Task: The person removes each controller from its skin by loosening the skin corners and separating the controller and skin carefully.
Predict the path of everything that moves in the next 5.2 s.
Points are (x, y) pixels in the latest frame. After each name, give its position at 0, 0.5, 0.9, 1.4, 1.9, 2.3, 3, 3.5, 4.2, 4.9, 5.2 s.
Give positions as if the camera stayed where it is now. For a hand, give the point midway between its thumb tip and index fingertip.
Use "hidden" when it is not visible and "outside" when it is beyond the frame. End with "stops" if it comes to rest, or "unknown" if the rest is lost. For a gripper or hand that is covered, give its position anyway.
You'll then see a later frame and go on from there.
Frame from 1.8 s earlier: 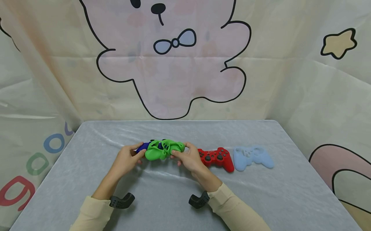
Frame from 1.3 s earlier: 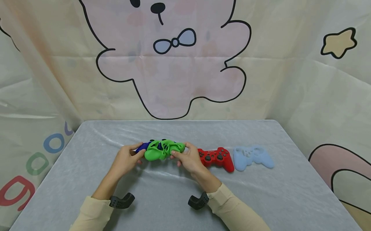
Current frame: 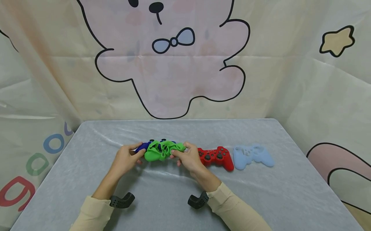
green silicone controller skin: (164, 150) (164, 150) (164, 149) (164, 150) (163, 149) (169, 142) (170, 138) (164, 148) (162, 146) stops
dark blue game controller: (154, 143) (153, 143) (153, 143) (154, 142) (153, 142) (154, 149) (158, 156) (157, 161) stops
left hand: (146, 147) (145, 147) (145, 147) (145, 146) (145, 147) (145, 150) (148, 158) (153, 140) (150, 143) (146, 150) (149, 145)
right hand: (176, 152) (176, 152) (176, 149) (175, 148) (176, 148) (176, 142) (176, 141) (173, 149) (181, 141) (181, 149) (178, 145)

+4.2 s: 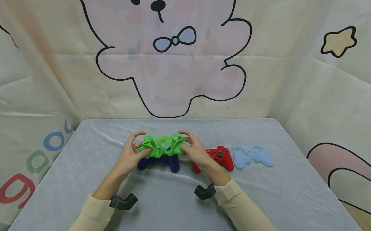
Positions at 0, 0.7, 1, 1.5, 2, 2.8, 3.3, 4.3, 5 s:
green silicone controller skin: (162, 145) (161, 146) (161, 147) (162, 145) (161, 147) (162, 142) (162, 143) (161, 141) (154, 142)
left hand: (151, 142) (146, 149) (150, 144) (149, 140) (149, 143) (146, 136) (150, 140) (145, 139) (137, 140)
right hand: (182, 140) (182, 148) (178, 144) (186, 145) (180, 139) (183, 139) (180, 137) (182, 137) (175, 142)

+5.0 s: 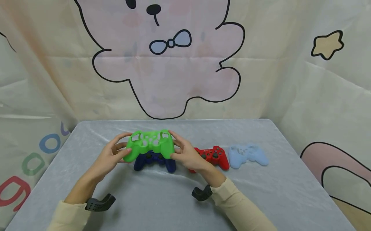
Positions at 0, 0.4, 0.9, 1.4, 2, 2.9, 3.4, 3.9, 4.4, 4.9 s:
green silicone controller skin: (150, 143) (140, 149) (121, 150) (111, 153) (100, 157) (97, 171) (96, 173) (84, 177) stops
left hand: (134, 141) (122, 147) (106, 150) (95, 151) (84, 154) (84, 167) (81, 170) (90, 155) (117, 153) (135, 151)
right hand: (171, 142) (161, 145) (144, 149) (133, 152) (122, 157) (116, 170) (122, 170) (144, 160) (168, 150) (177, 150)

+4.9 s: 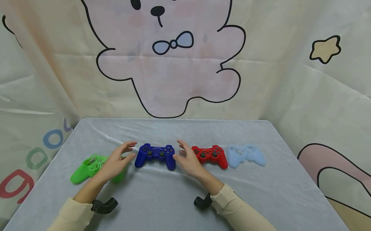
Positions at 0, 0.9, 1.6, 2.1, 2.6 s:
dark blue game controller: (155, 154) (155, 154) (149, 158) (145, 164) (144, 166)
left hand: (137, 148) (142, 156) (135, 160) (131, 167) (130, 169)
right hand: (178, 148) (174, 156) (169, 159) (166, 164) (164, 166)

